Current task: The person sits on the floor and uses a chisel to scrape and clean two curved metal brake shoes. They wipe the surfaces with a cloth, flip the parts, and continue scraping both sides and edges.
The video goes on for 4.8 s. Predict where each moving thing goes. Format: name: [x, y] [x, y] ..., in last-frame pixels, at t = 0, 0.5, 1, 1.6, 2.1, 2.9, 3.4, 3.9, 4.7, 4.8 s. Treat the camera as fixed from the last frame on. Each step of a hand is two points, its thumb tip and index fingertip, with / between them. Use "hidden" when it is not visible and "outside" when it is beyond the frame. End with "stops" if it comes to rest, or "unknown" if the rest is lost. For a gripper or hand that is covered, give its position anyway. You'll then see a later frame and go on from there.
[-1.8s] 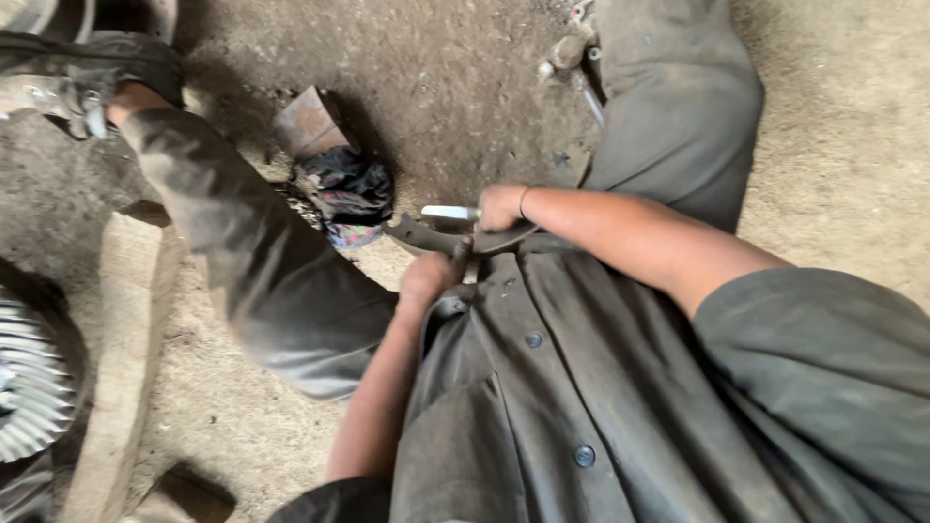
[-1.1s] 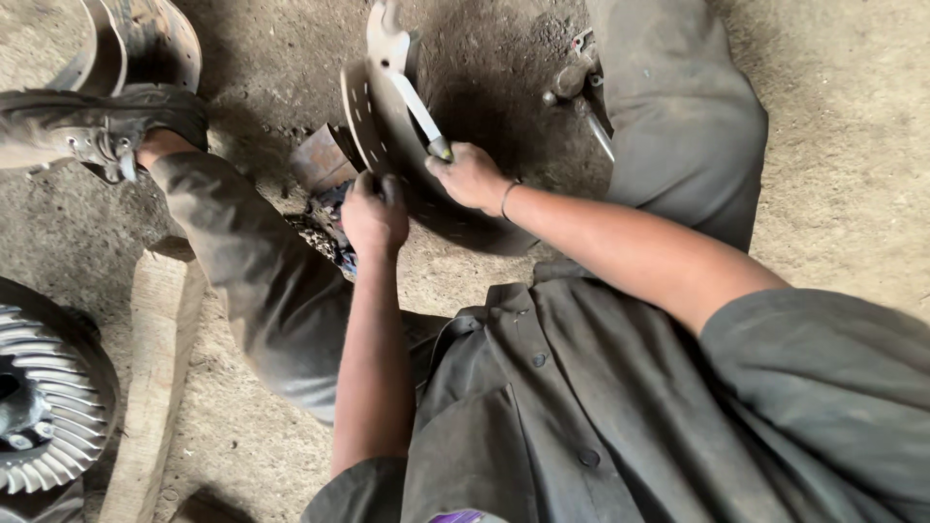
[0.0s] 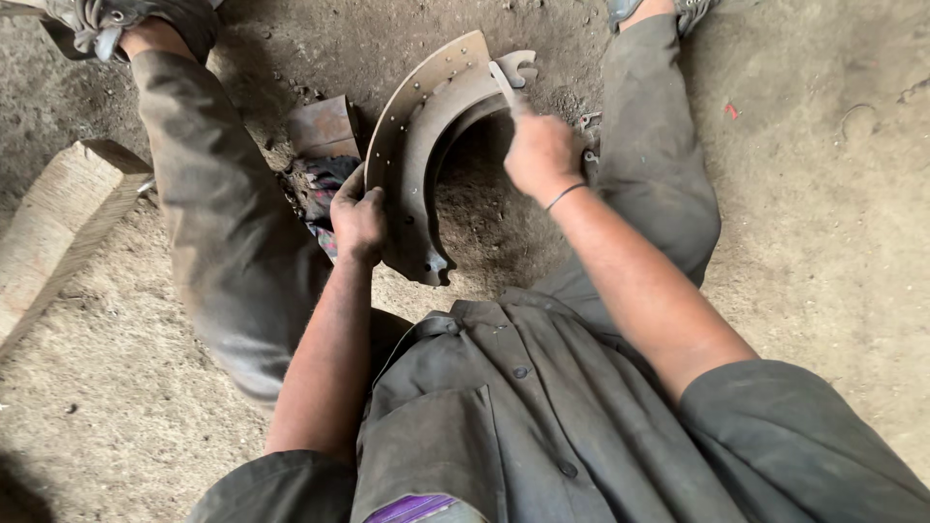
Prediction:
scraping knife with yellow-green handle: [511, 97] [472, 120] [432, 162] [447, 158] [482, 107] [477, 127] [460, 138] [438, 146] [444, 172] [438, 199]
left hand: [377, 190]/[375, 162] [371, 177]/[374, 161] stops
right hand: [513, 147]/[513, 125] [480, 143]/[483, 150] [465, 170]/[457, 145] [483, 185]/[453, 163] [499, 153]/[474, 130] [508, 152]/[479, 116] [489, 162]/[462, 135] [476, 192]/[439, 169] [474, 209]/[443, 198] [483, 204]/[448, 194]

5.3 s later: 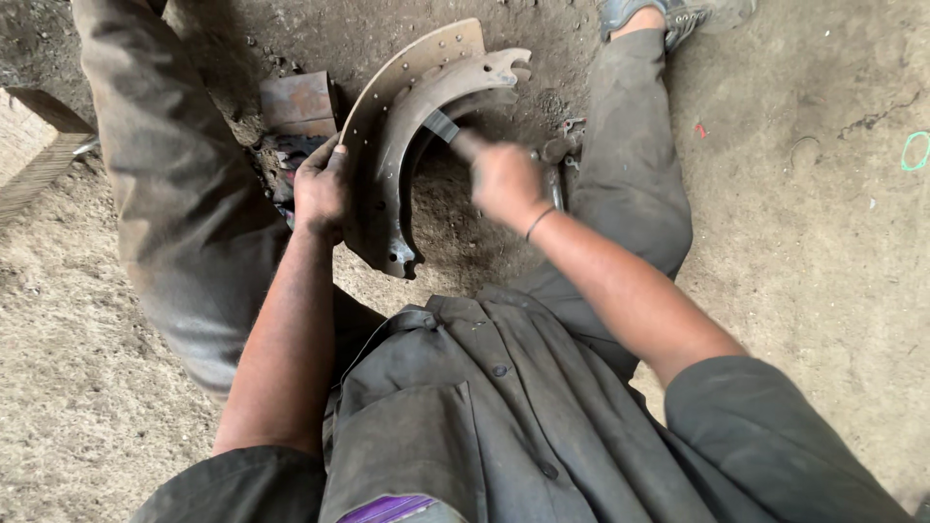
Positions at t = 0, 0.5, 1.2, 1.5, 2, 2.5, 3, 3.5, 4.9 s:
scraping knife with yellow-green handle: [453, 135] [439, 147] [438, 145] [501, 96] [495, 110] [503, 116] [512, 100] [525, 81] [423, 197]
right hand: [480, 176]/[456, 154] [478, 167]/[458, 151] [459, 172]/[432, 145] [501, 148]/[483, 113] [509, 155]/[494, 131] [530, 148]/[513, 115] [530, 139]/[517, 102] [525, 127]/[519, 92] [464, 200]/[430, 183]

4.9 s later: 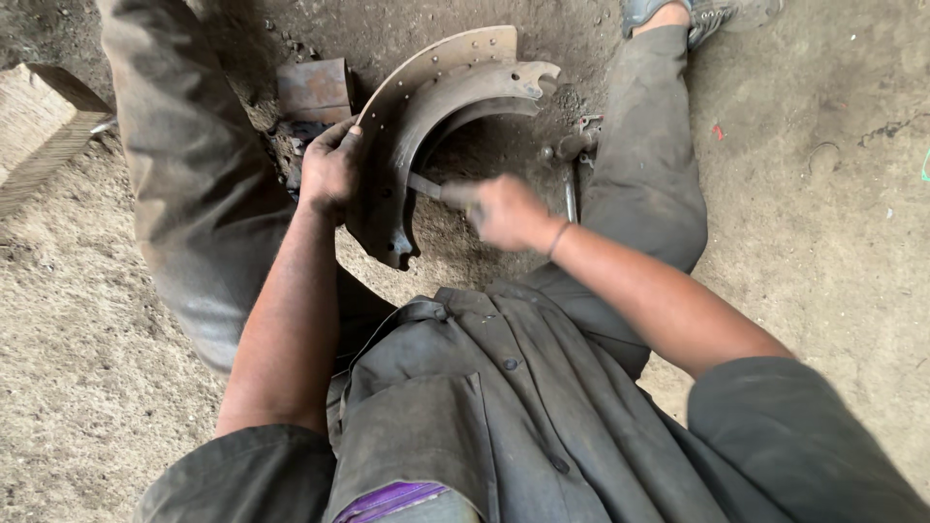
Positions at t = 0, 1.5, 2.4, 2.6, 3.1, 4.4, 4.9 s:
scraping knife with yellow-green handle: [439, 192] [429, 227] [431, 234] [436, 209] [444, 199] [427, 190] [421, 212]
right hand: [480, 196]/[447, 178] [463, 225]/[435, 208] [469, 231]/[438, 213] [468, 221]/[436, 202] [471, 223]/[443, 205] [457, 224]/[418, 206] [454, 227]/[419, 211]

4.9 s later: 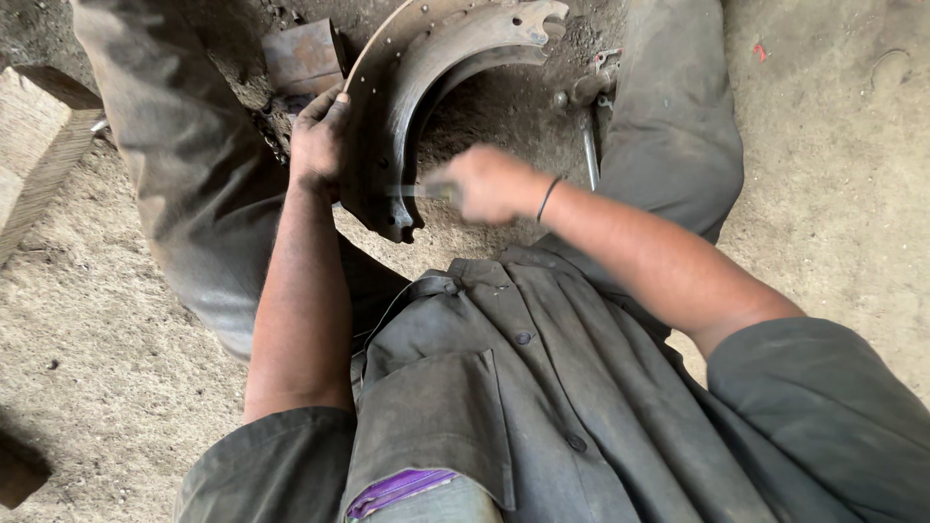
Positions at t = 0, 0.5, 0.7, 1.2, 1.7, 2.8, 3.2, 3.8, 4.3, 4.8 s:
scraping knife with yellow-green handle: [421, 190] [432, 227] [442, 200] [427, 178] [431, 165] [418, 143] [425, 143] [420, 157] [436, 123] [445, 98]
right hand: [457, 203]/[420, 189] [470, 217]/[431, 206] [468, 206]/[431, 194] [459, 199]/[428, 185] [464, 171]/[438, 154] [458, 150]/[422, 138] [472, 146]/[437, 142] [465, 147]/[436, 138] [477, 149]/[443, 137] [487, 155]/[453, 142]

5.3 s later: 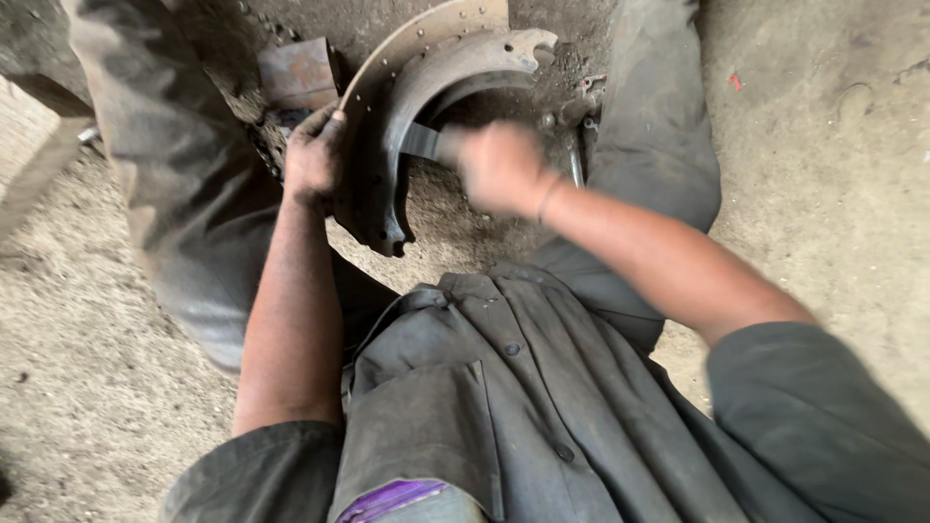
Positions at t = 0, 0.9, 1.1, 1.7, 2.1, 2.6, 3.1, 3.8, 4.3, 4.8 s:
scraping knife with yellow-green handle: [434, 145] [439, 113] [413, 189] [434, 148] [486, 83] [450, 133] [436, 142] [414, 175] [416, 225] [394, 190]
right hand: [483, 171]/[453, 160] [465, 161]/[436, 145] [475, 177]/[436, 160] [489, 150]/[475, 139] [499, 148]/[487, 131] [490, 161]/[465, 142] [479, 156]/[462, 144] [448, 178]/[419, 168] [447, 222]/[421, 208] [438, 207]/[409, 196]

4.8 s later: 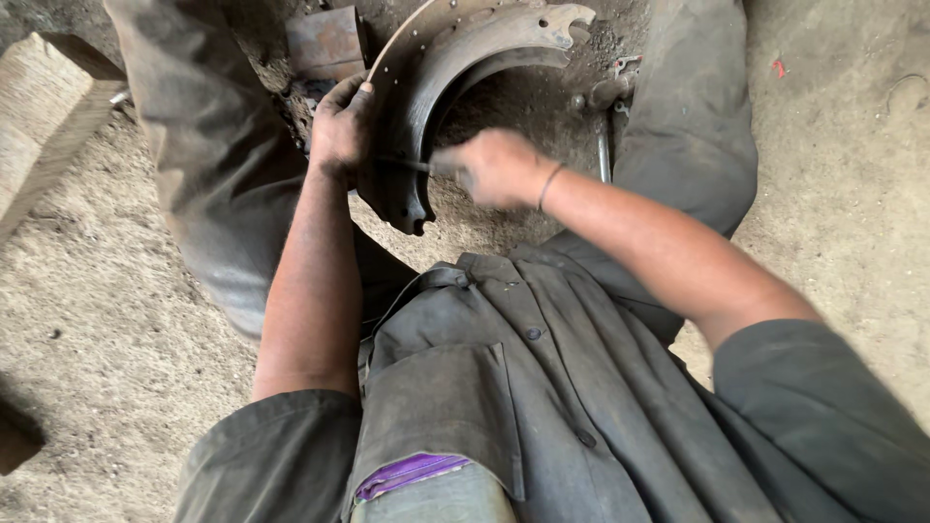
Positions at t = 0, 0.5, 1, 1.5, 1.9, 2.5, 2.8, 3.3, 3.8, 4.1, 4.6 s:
curved metal brake shoe: [426, 67] [426, 67] [427, 66] [427, 70] [422, 69] [425, 69] [425, 69] [446, 68] [528, 110] [541, 124] [487, 98]
scraping knife with yellow-green handle: [423, 167] [444, 191] [452, 207] [445, 213] [445, 164] [459, 126] [464, 128] [538, 54] [646, 86] [646, 111] [608, 63]
left hand: [370, 87]/[379, 78] [371, 87]/[379, 77] [369, 83]/[378, 72] [369, 84]/[378, 74] [368, 86]/[377, 75] [369, 88]/[377, 78] [368, 89]/[377, 80] [383, 90]/[388, 86] [514, 161]/[489, 115] [545, 204]/[522, 134] [464, 116]/[446, 104]
right hand: [466, 185]/[437, 174] [475, 197]/[446, 186] [487, 201]/[459, 192] [473, 198]/[441, 186] [471, 195]/[447, 182] [493, 173]/[464, 160] [490, 179]/[461, 160] [553, 96]/[556, 85] [618, 114]/[614, 119] [615, 131]/[608, 127] [589, 101]/[591, 111]

